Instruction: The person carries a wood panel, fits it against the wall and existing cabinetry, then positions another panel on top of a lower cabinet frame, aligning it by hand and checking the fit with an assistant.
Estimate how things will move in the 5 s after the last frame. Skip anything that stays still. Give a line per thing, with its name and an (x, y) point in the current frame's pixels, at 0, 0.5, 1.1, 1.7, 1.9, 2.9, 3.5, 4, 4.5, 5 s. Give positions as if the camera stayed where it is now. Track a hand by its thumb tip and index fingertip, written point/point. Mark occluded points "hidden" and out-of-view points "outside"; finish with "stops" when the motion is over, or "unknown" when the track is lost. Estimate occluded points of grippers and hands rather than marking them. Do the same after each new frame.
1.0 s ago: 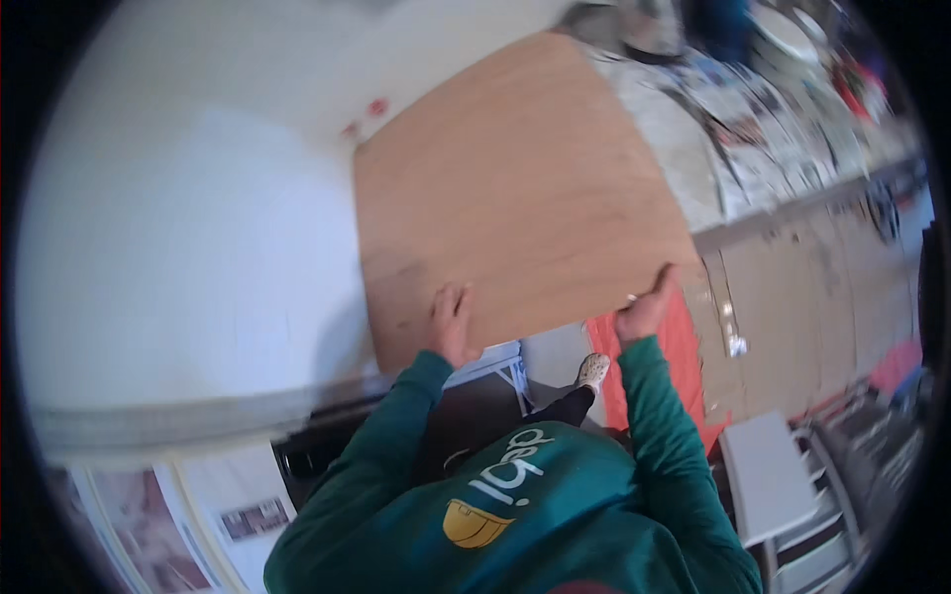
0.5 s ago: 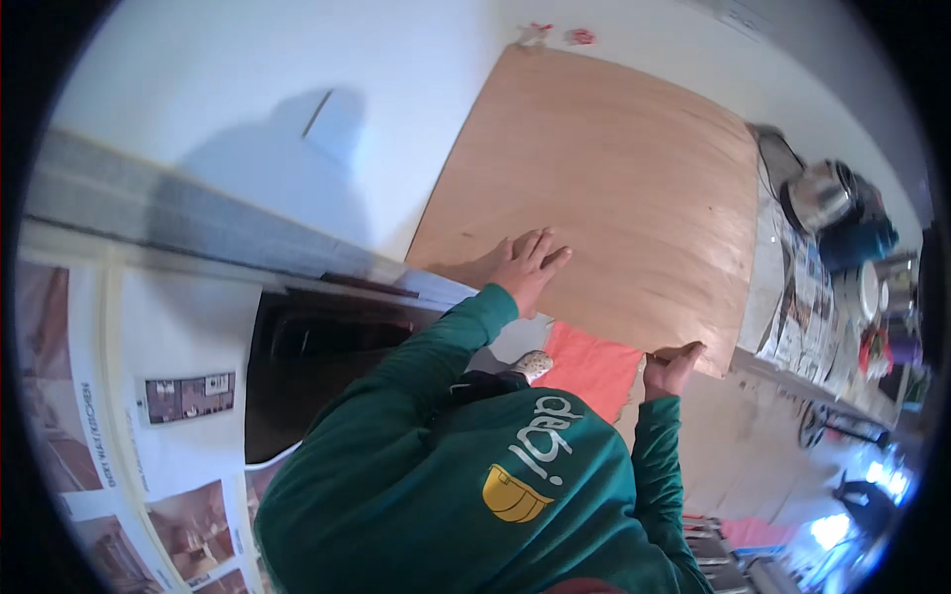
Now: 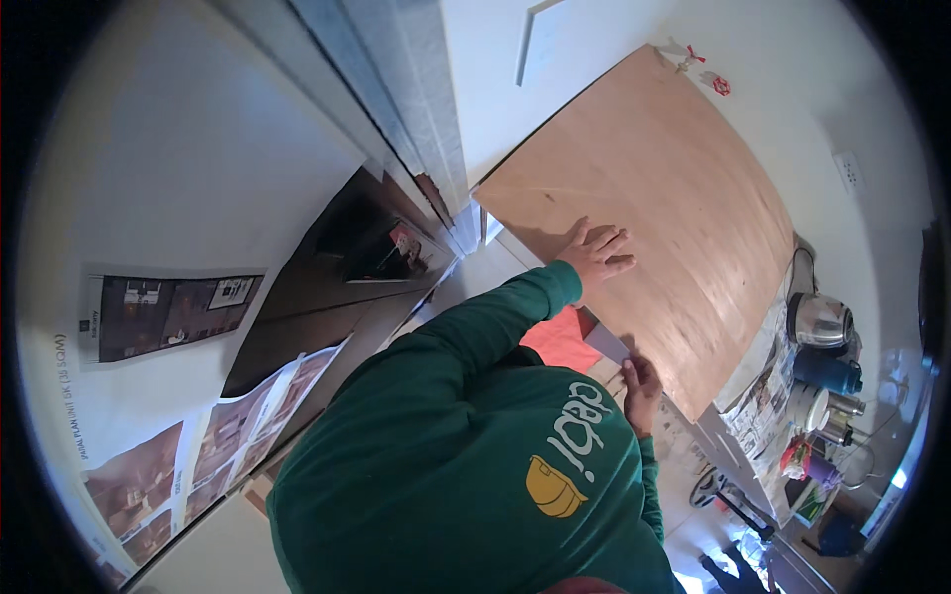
large plywood panel: (661, 215) (660, 220) (642, 233) (639, 222) (642, 210) (632, 206) (637, 209) (649, 211) (676, 228) (683, 241)
left hand: (584, 290)/(634, 258) (582, 294)/(634, 259) (549, 272)/(547, 256) (499, 208)/(486, 189) (486, 215)/(483, 201) (488, 206)/(482, 197) (491, 203)/(485, 196) (492, 224)/(475, 210) (502, 204)/(504, 200) (505, 198)/(499, 206)
right hand: (623, 366)/(631, 353) (627, 351)/(662, 304) (652, 357)/(668, 310) (648, 364)/(666, 313) (649, 369)/(664, 319) (650, 370)/(665, 321) (649, 373)/(666, 322) (642, 369)/(660, 321) (646, 360)/(658, 319) (647, 353)/(660, 316)

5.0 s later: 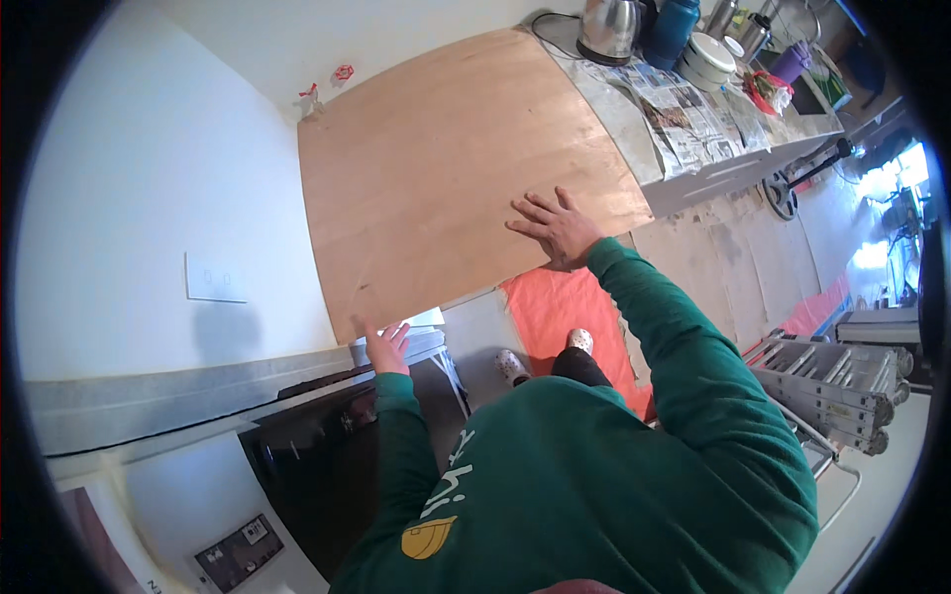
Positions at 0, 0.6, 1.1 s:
large plywood panel: (453, 171) (464, 181) (466, 192)
left hand: (361, 320)/(377, 320) (385, 321)/(390, 331) (476, 290)/(459, 262)

